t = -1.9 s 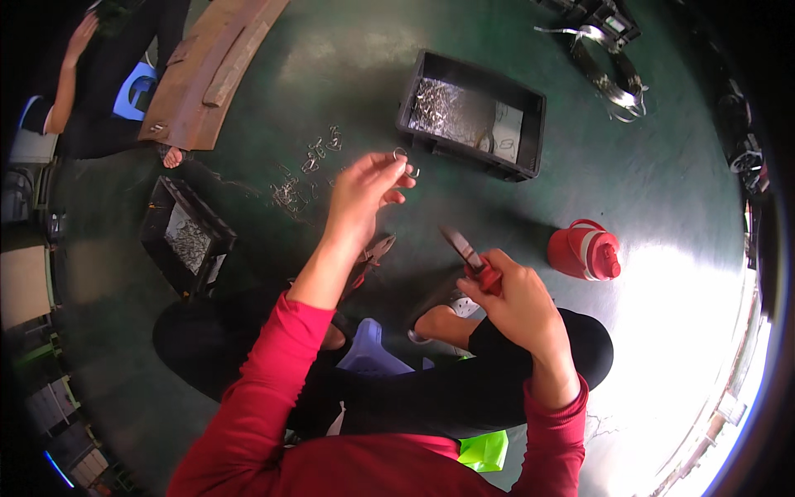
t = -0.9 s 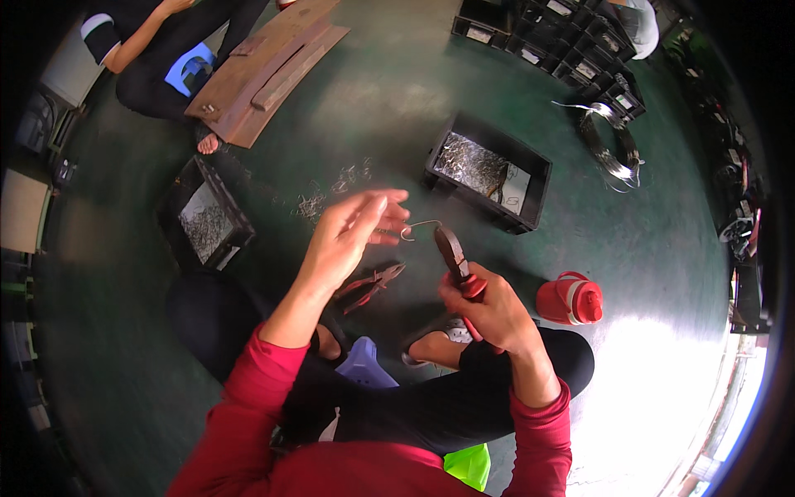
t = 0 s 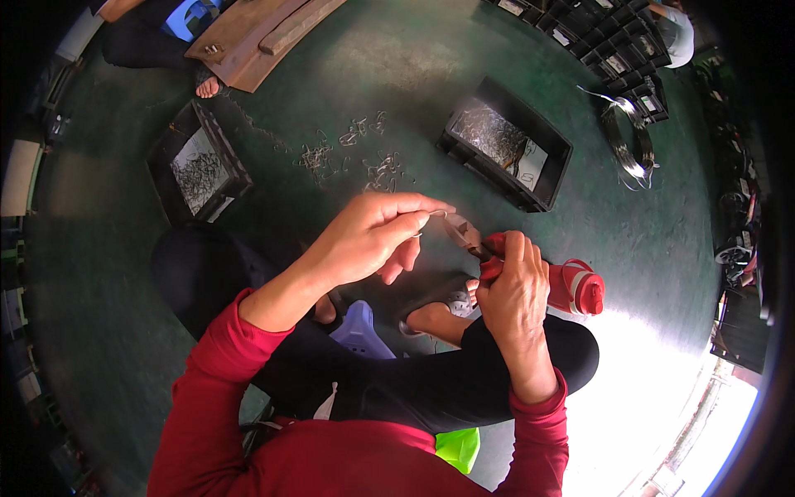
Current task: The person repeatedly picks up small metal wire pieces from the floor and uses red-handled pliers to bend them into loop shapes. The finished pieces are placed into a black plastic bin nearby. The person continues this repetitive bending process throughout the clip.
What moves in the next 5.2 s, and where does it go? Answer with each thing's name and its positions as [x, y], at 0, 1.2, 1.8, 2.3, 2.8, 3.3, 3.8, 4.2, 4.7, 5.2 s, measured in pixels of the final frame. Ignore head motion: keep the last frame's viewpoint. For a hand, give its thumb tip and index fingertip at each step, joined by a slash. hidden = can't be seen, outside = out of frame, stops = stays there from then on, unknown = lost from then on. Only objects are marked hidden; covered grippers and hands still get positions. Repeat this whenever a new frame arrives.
red-handled cutting pliers: [489, 253] [478, 272] [485, 271] [487, 270] [477, 252] [451, 278] [470, 263] [476, 259] [483, 257] [487, 255]
small metal wire hook: [430, 220] [444, 223] [449, 229] [453, 228] [434, 210] [434, 182] [430, 198] [436, 209] [435, 218] [436, 218]
left hand: [422, 214]/[448, 211] [431, 222]/[457, 223] [426, 239]/[442, 239] [429, 240]/[443, 243] [428, 213]/[438, 218] [426, 189]/[443, 178] [413, 173]/[434, 170] [426, 215]/[447, 208] [424, 220]/[449, 217] [425, 220]/[448, 217]
right hand: [487, 255]/[503, 242] [456, 284]/[465, 274] [457, 275]/[472, 268] [462, 266]/[478, 257] [457, 262]/[465, 248] [439, 288]/[415, 294] [441, 285]/[448, 268] [466, 261]/[482, 250] [488, 276]/[492, 248] [486, 264]/[495, 239]

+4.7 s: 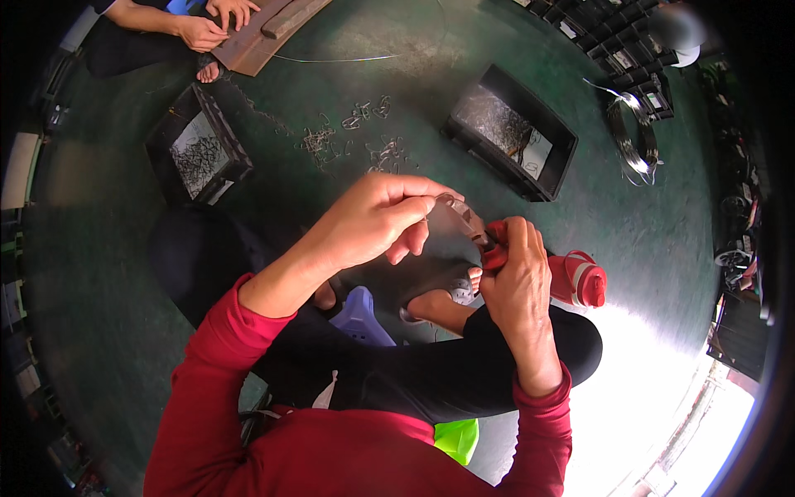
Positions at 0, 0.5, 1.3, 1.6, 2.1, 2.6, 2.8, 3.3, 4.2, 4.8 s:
red-handled cutting pliers: [489, 242] [493, 240] [511, 280] [506, 292] [517, 268] [575, 266] [569, 269] [561, 261] [477, 249] [479, 249]
small metal wire hook: [441, 200] [443, 200] [502, 94] hidden hidden hidden hidden hidden hidden hidden
small metal wire hook: hidden hidden hidden hidden hidden [459, 171] [460, 173] [484, 160] [435, 189] [439, 191]
left hand: [431, 201]/[457, 200] [432, 202]/[455, 199] [503, 93]/[493, 78] [408, 156]/[407, 154] [436, 152]/[432, 150] [441, 172]/[442, 172] [454, 176]/[455, 171] [477, 163]/[472, 164] [423, 185]/[446, 189] [430, 188]/[451, 193]
right hand: [493, 262]/[499, 233] [492, 250]/[502, 224] [519, 294]/[525, 273] [517, 296]/[520, 283] [521, 277]/[528, 254] [567, 266]/[581, 255] [564, 273]/[573, 259] [553, 265]/[568, 251] [452, 265]/[458, 254] [454, 265]/[461, 255]

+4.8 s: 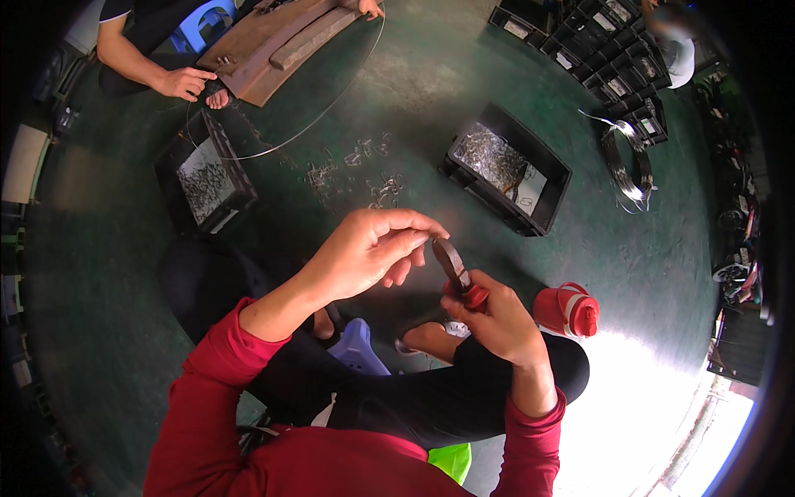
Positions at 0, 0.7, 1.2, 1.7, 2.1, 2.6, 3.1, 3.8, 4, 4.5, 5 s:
red-handled cutting pliers: [468, 288] [470, 290] [471, 291] [471, 292] [475, 292] [474, 288] [466, 276] [445, 294] [477, 286] [557, 284] [543, 272]
small metal wire hook: [431, 236] [435, 246] [437, 246] [436, 246] [438, 249] [440, 247] [417, 227] [418, 213] [420, 206] hidden hidden
left hand: [423, 234]/[442, 239] [417, 251]/[451, 246] [418, 247]/[453, 242] [416, 247]/[446, 243] [419, 259]/[439, 250] [419, 262]/[439, 249] [417, 234]/[424, 236] [412, 213]/[424, 211] [415, 205]/[423, 201] [478, 133]/[471, 128] [390, 184]/[385, 182]
right hand: [445, 303]/[452, 293] [445, 305]/[448, 298] [446, 306]/[450, 293] [447, 306]/[452, 294] [452, 294]/[464, 289] [449, 286]/[465, 279] [446, 282]/[457, 271] [427, 305]/[418, 304] [458, 291]/[441, 287] [542, 278]/[525, 274] [525, 268]/[516, 274]

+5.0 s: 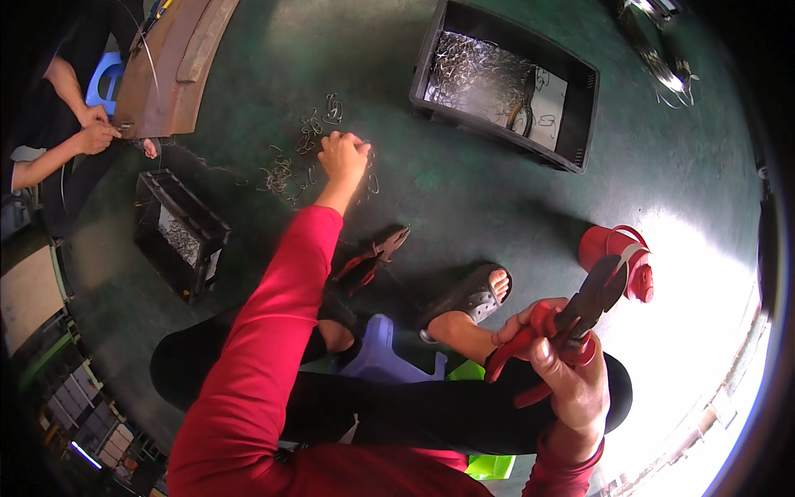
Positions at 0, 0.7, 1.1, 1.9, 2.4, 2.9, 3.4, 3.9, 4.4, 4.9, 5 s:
red-handled cutting pliers: [565, 333] [515, 351] [456, 372] [450, 372] [451, 368] [459, 352] [456, 340] [399, 405] [440, 367] stops
small metal wire hook: hidden [398, 232] [366, 364] [371, 347] [384, 344] [392, 334] [304, 321] [315, 358] [365, 314] [368, 338] [369, 337]
left hand: [366, 147]/[358, 146] [401, 221]/[421, 217] [343, 370]/[375, 350] [343, 381]/[374, 365] [351, 378]/[384, 363] [358, 382]/[383, 358] [311, 330]/[329, 319] [303, 365]/[320, 348] [295, 362]/[317, 306] [334, 370]/[364, 361] [338, 366]/[367, 361]
right hand: [531, 344]/[527, 324] [476, 365]/[482, 346] [425, 394]/[442, 371] [423, 392]/[441, 374] [420, 379]/[437, 362] [429, 346]/[446, 335] [426, 356]/[437, 336] [376, 424]/[376, 410] [407, 388]/[423, 367] [411, 381]/[419, 361] [411, 382]/[418, 363]

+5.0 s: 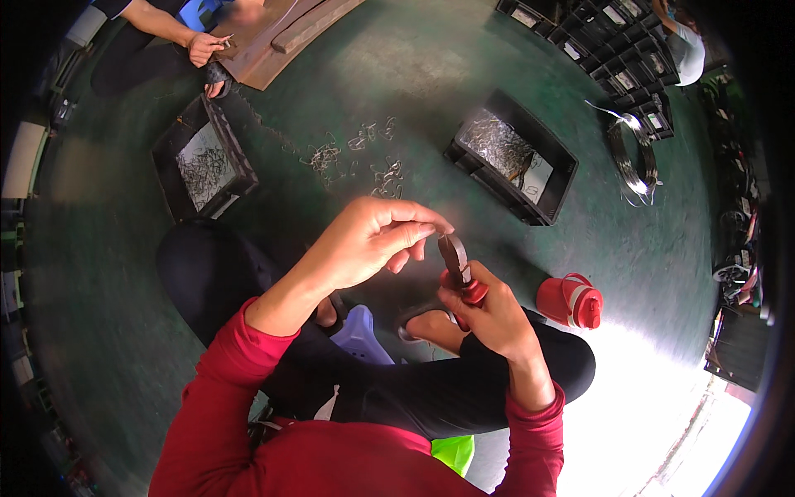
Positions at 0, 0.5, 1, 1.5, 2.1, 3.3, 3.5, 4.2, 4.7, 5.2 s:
red-handled cutting pliers: [465, 282] [465, 289] [471, 293] [471, 292] [486, 274] [497, 307] [495, 304] [495, 310] [518, 275] [510, 265]
small metal wire hook: [439, 230] [438, 241] [445, 249] [446, 250] [432, 224] hidden hidden hidden hidden hidden
small metal wire hook: hidden hidden hidden hidden hidden hidden hidden hidden [491, 180] [508, 204]
left hand: [429, 227]/[447, 231] [427, 233]/[447, 242] [428, 250]/[455, 248] [431, 252]/[455, 250] [430, 229]/[440, 226] [369, 163]/[367, 162] [382, 165]/[380, 163] [396, 196]/[397, 192] [484, 179]/[486, 187] [493, 203]/[503, 196]
right hand: [443, 295]/[447, 284] [443, 305]/[447, 296] [443, 305]/[450, 304] [439, 300]/[448, 293] [467, 285]/[475, 275] [506, 317]/[508, 300] [506, 316]/[508, 297] [504, 317]/[508, 305] [506, 278]/[518, 275] [495, 271]/[504, 265]

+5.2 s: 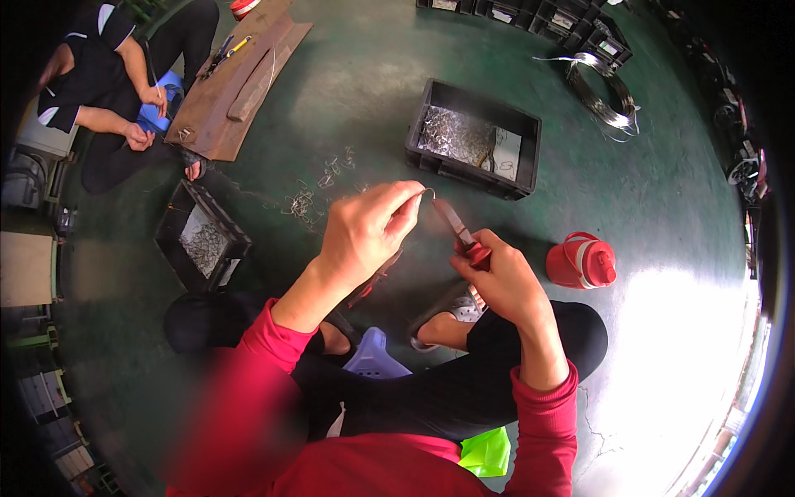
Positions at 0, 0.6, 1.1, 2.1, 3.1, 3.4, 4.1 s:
red-handled cutting pliers: [472, 248] [462, 259] [456, 252] [443, 275] [452, 275] stops
small metal wire hook: [427, 191] [408, 220] [396, 225] [391, 230] [403, 240] stops
left hand: [414, 196]/[418, 186] [394, 225]/[419, 213] [380, 227]/[408, 219] [374, 233]/[399, 227] [385, 246]/[408, 238] [382, 251]/[404, 240] [385, 253]/[402, 236]
right hand: [456, 259]/[468, 250] [457, 265]/[471, 251] [468, 261]/[466, 241] [427, 291]/[433, 279] [427, 287]/[444, 280] [424, 281]/[440, 272] [434, 269]/[445, 257]

